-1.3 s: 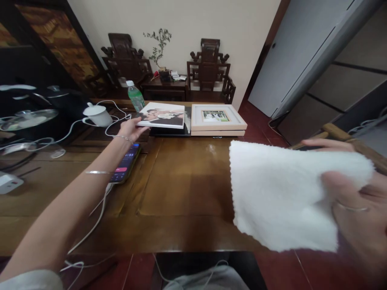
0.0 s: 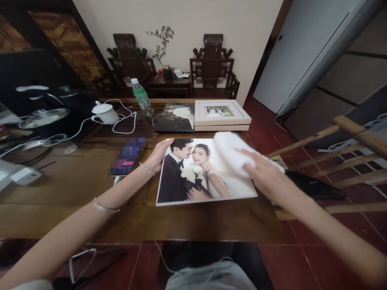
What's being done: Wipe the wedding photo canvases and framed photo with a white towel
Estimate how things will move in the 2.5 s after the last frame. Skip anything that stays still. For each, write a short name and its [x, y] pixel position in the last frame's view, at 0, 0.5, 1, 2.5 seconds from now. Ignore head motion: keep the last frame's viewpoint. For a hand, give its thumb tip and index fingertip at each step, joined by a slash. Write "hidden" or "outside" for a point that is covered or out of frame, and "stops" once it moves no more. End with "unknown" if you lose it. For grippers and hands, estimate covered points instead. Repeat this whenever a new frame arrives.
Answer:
white towel: [239, 157] [226, 172] [224, 166] [223, 147]
white wedding couple portrait canvas: [203, 169] [197, 167] [197, 159] [198, 155]
left hand: [176, 140]/[177, 142] [177, 138]/[177, 142] [182, 151]/[178, 143] [186, 160]/[186, 147]
right hand: [256, 167]/[241, 167] [239, 195]/[219, 196] [235, 189]/[214, 190] [229, 164]/[212, 162]

